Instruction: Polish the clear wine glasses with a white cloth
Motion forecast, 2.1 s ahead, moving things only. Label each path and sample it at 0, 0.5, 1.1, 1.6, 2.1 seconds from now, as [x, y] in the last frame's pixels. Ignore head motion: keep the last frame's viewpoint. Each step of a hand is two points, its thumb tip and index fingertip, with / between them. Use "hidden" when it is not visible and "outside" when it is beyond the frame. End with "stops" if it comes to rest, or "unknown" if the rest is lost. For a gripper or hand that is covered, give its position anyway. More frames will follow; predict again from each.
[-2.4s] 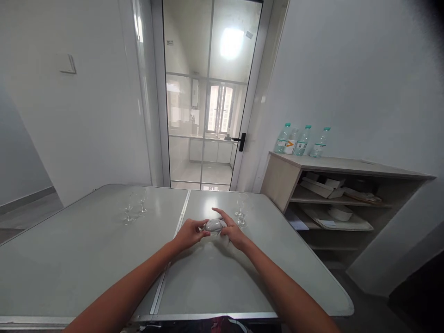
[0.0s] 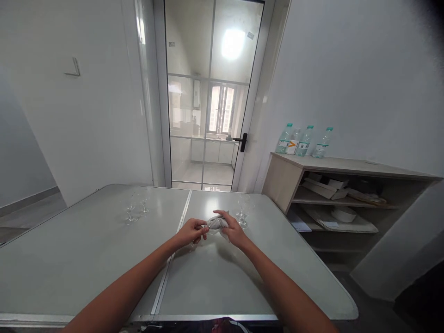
clear wine glass: [212, 225] [214, 228] [211, 221] [210, 221] [208, 216]
white cloth: [219, 225] [225, 230] [228, 220] [219, 225] [221, 219]
left hand: [211, 229]/[210, 234] [211, 233]/[212, 225] [207, 225]/[209, 219] [207, 220]/[202, 226] [204, 214]/[203, 224]
right hand: [225, 233]/[214, 214] [230, 228]/[219, 213] [230, 216]/[227, 208] [224, 216]/[216, 216] [222, 221]/[218, 207]

